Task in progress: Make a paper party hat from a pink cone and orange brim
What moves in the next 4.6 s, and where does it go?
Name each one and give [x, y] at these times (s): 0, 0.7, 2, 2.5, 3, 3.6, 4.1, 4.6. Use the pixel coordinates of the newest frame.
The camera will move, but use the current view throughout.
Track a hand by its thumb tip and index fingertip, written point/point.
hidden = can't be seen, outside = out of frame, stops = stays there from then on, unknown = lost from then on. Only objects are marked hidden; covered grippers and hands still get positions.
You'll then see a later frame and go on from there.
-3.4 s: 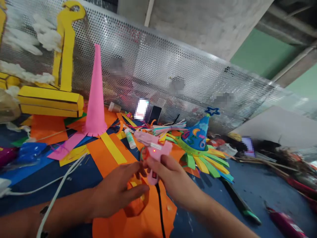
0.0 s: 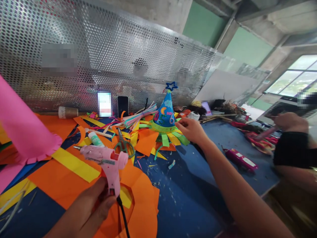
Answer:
pink hot glue gun: [109, 164] [108, 163] [111, 162] [103, 156] [78, 145] [78, 144] [69, 144] [73, 145]
long clear glue stick: hidden hidden [171, 152] [195, 150] [131, 144] [134, 146] [138, 137] [142, 136]
left hand: [117, 195]/[118, 196] [117, 193]/[116, 191] [117, 190]/[118, 193] [112, 184]/[115, 185] [93, 163]/[100, 154] [93, 158]/[100, 151] [89, 157]/[96, 149] [92, 158]/[99, 151]

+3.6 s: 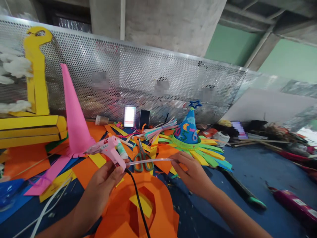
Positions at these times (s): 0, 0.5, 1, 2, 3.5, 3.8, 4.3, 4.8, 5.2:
pink hot glue gun: [111, 149] [105, 148] [108, 150] [125, 161] [130, 164] [132, 165] [132, 165] [135, 172] [135, 175]
long clear glue stick: [155, 161] [158, 152] [162, 151] [205, 172] [208, 175] [210, 175] [209, 175] [197, 164] [190, 167]
left hand: [121, 164]/[125, 159] [119, 163]/[122, 156] [121, 164]/[124, 159] [137, 184]/[139, 187] [138, 191]/[138, 196] [139, 193]/[135, 202] [139, 193]/[134, 203] [139, 198]/[133, 203] [136, 200]/[134, 205]
right hand: [172, 160]/[169, 163] [184, 147]/[182, 144] [196, 145]/[199, 146] [193, 168]/[186, 165] [187, 169]/[184, 164] [188, 171]/[182, 168] [184, 170]/[179, 165] [185, 162]/[178, 162] [179, 169]/[175, 166]

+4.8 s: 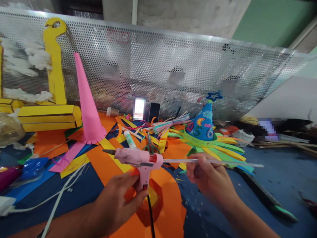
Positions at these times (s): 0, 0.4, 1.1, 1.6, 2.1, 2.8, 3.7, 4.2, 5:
pink hot glue gun: [143, 163] [143, 166] [142, 154] [144, 154] [144, 155] [160, 177] [183, 155] [176, 160] [167, 174]
long clear glue stick: [213, 162] [204, 164] [202, 164] [216, 182] [218, 180] [210, 203] [248, 179] [251, 186] [238, 182]
orange flower-shaped paper brim: [151, 205] [151, 205] [151, 205] [151, 205] [151, 205] [151, 205] [151, 198] [149, 205] [147, 203]
left hand: [146, 188]/[140, 192] [143, 189]/[141, 194] [148, 186]/[145, 192] [147, 180]/[152, 180] [151, 183]/[150, 191] [160, 224]/[160, 216] [148, 208]/[154, 196] [152, 229]/[155, 187] [148, 218]/[149, 192]
right hand: [199, 158]/[190, 157] [191, 165]/[187, 162] [190, 162]/[182, 158] [186, 169]/[180, 157] [184, 164]/[174, 156] [158, 196]/[148, 190] [175, 161]/[179, 175] [169, 168]/[170, 170] [162, 180]/[152, 170]

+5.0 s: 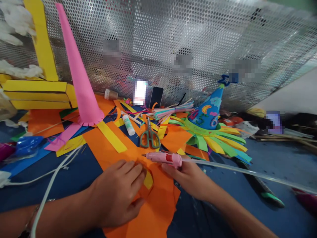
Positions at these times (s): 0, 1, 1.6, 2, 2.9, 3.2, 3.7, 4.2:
pink hot glue gun: [166, 159] [202, 140] [216, 140] [213, 141] [233, 135] [240, 133] [249, 134] [244, 135]
long clear glue stick: [245, 172] [311, 196] outside [307, 203] [296, 189] [293, 184] [298, 190] [299, 199]
orange flower-shaped paper brim: [144, 185] [158, 198] [151, 177] [161, 185] [175, 147] [179, 136] [184, 130] [181, 132]
orange paper sheet: [158, 221] [158, 221] [158, 221] [158, 221] [158, 221] [151, 209] [155, 208] [149, 208]
left hand: [144, 197]/[146, 174] [130, 231]/[155, 187] [136, 146]/[138, 149] [144, 160]/[148, 162] [139, 168]/[145, 165] [144, 201]/[156, 195] [145, 215]/[149, 209] [144, 193]/[142, 191]
right hand: [160, 164]/[150, 155] [193, 139]/[189, 149] [209, 136]/[198, 145] [205, 138]/[194, 145] unknown

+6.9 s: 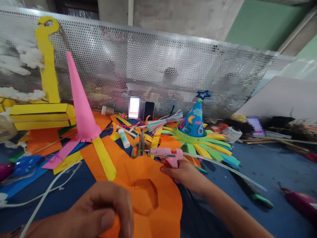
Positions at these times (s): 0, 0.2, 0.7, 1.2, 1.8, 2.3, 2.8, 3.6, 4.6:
pink hot glue gun: [169, 155] [164, 159] [164, 168] [161, 173] [162, 174] [162, 174] [160, 174] [162, 178] [164, 178]
long clear glue stick: [225, 167] [227, 166] [228, 171] [223, 174] [226, 183] [225, 186] [222, 187] [226, 193] [227, 189]
orange flower-shaped paper brim: [145, 197] [141, 199] [139, 204] [138, 207] [137, 206] [135, 204] stops
left hand: outside [140, 213]/[149, 188] [138, 219]/[145, 188] [137, 221]/[141, 186] [134, 210]/[138, 180] [133, 206]/[134, 180] [133, 207]/[135, 179] [132, 209]/[136, 178] [132, 205]/[136, 178]
right hand: [161, 169]/[163, 167] [157, 167]/[152, 162] [158, 175]/[147, 166] [157, 179]/[149, 176] [157, 181]/[158, 182] [157, 180]/[159, 183] [155, 180]/[157, 182] [158, 183]/[170, 187] [160, 183]/[171, 187]

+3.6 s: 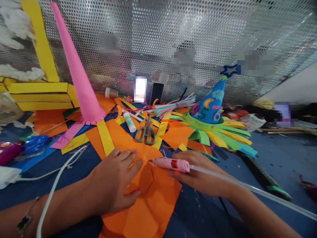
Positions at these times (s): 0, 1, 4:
long clear glue stick: [253, 188] [254, 184] [311, 214]
orange flower-shaped paper brim: [142, 187] [143, 187] [135, 178]
left hand: [140, 191]/[144, 163] [139, 187]/[143, 163] [259, 231]/[270, 201]

